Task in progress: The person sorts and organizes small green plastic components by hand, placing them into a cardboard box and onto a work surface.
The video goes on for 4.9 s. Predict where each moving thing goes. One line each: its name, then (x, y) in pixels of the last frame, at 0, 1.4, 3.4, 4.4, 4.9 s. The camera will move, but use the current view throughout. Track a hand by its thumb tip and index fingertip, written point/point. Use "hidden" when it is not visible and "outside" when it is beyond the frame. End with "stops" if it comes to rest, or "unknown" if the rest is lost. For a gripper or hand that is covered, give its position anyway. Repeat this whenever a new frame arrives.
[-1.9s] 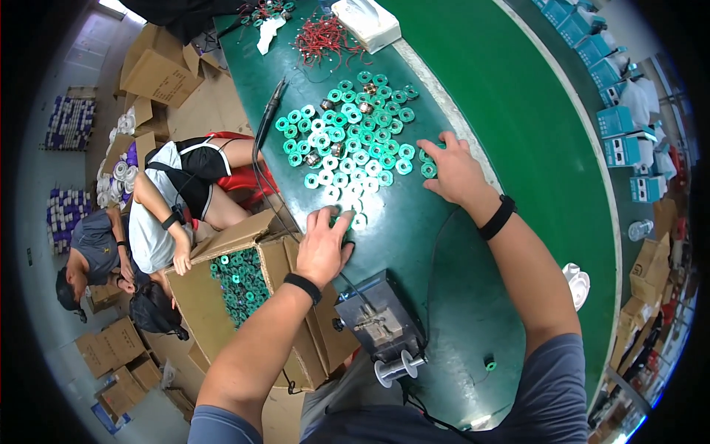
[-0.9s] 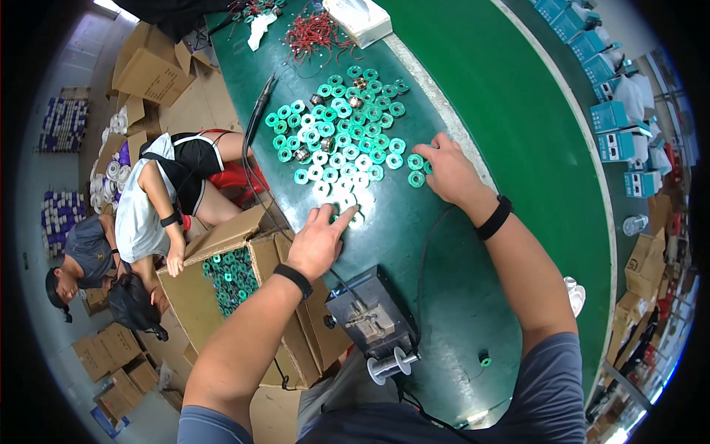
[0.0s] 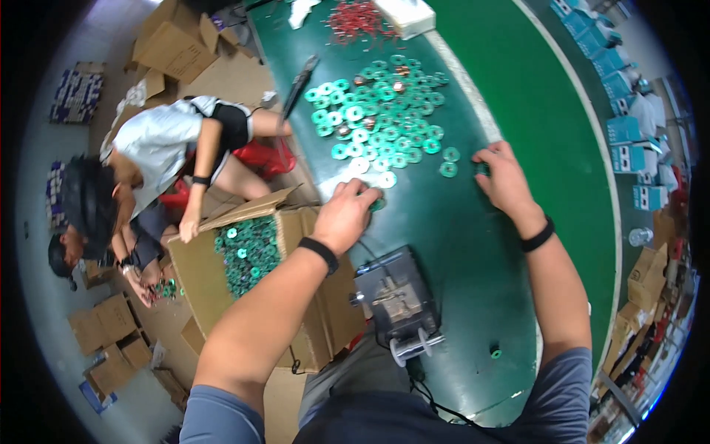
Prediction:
green plastic ring: (481, 169) (269, 327) hidden hidden hidden
green plastic ring: (376, 204) (327, 211) (327, 211) (327, 211) hidden
left hand: (361, 211)/(378, 198) (242, 380)/(232, 368) (255, 328)/(256, 317) (217, 345)/(209, 335) (222, 323)/(209, 318)
right hand: (482, 177)/(477, 158) (270, 334)/(260, 322) (304, 348)/(291, 337) (272, 355)/(264, 346) (278, 328)/(279, 325)

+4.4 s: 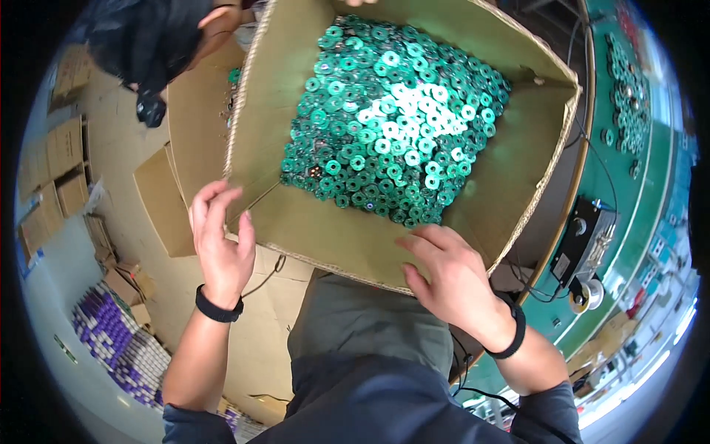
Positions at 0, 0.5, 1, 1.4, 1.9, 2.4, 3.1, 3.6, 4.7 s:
cardboard box of green rings: (394, 131) (375, 125) (371, 132) stops
left hand: (244, 213)/(239, 188) (259, 169)/(231, 152) (261, 171)/(238, 154) (260, 173)/(237, 155) (259, 175)/(237, 157) (260, 176)/(238, 158) (261, 175)/(238, 158) (261, 175)/(238, 157) (264, 182)/(240, 161)
right hand: (409, 266)/(404, 246) (342, 208)/(343, 203) (341, 191)/(321, 183) (335, 180)/(320, 169) (338, 179)/(337, 174) (342, 162)/(320, 150) (327, 162)/(328, 154) (323, 151)/(318, 140) (328, 69)/(333, 57)

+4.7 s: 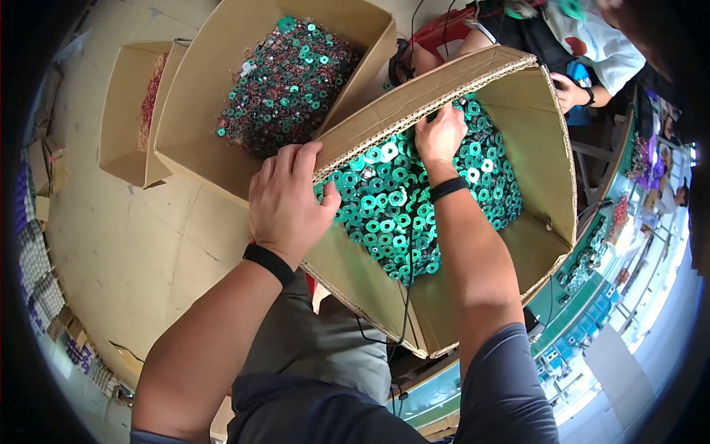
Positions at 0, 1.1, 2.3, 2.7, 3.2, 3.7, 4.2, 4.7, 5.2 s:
right hand: (419, 110)/(431, 104) (429, 119)/(433, 119) (439, 138)/(441, 127) (443, 145)/(445, 130) (450, 153)/(448, 143) (454, 156)/(460, 138) (447, 135)/(452, 121) (428, 113)/(435, 104) (430, 127)/(434, 109)

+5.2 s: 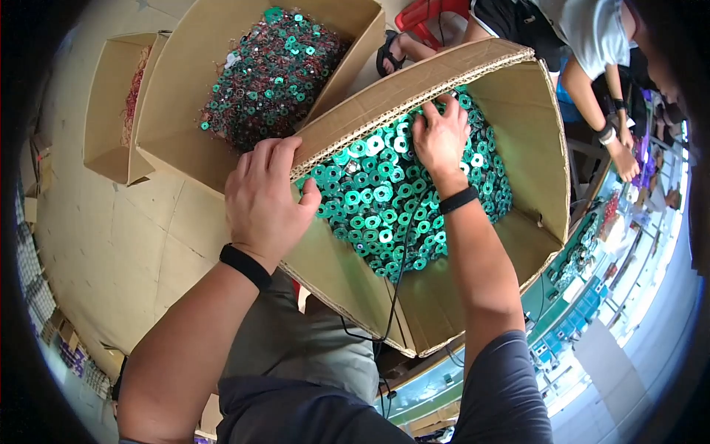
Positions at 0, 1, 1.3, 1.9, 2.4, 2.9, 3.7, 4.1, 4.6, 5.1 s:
cardboard box of green rings: (410, 189) (415, 189) (415, 188) (411, 188) (409, 189) (412, 188) (465, 213) (488, 262) (538, 406) (538, 406)
left hand: (302, 181)/(294, 139) (304, 178)/(297, 140) (301, 176)/(294, 138) (302, 174)/(295, 138) (300, 176)/(292, 139) (303, 174)/(295, 139) (303, 158)/(292, 118) (268, 146)/(255, 88) (256, 227)/(206, 140) unknown
right hand: (420, 120)/(424, 101) (413, 160)/(420, 149) (356, 180)/(356, 175) (352, 179)/(349, 174) (356, 181)/(354, 175) (359, 188)/(359, 177) (496, 371)/(499, 370) (471, 415)/(474, 414) (508, 409)/(511, 403) (531, 409)/(536, 403)

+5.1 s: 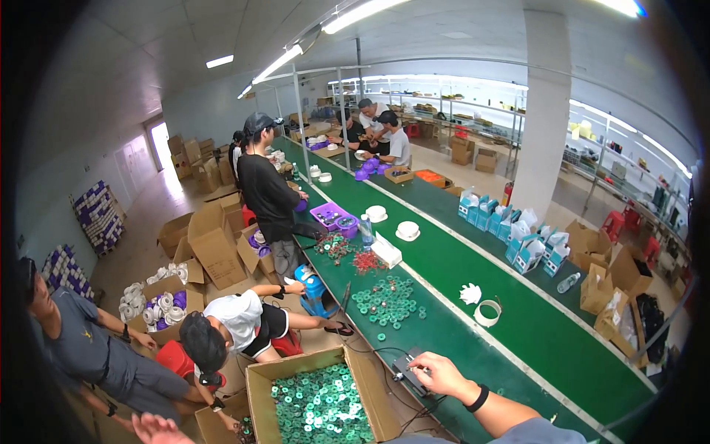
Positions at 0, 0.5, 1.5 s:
left hand: outside/(134, 414) (278, 358)/(268, 341) (206, 358)/(247, 322)
right hand: (414, 372)/(411, 368) (341, 438)/(333, 425) (342, 432)/(339, 405)

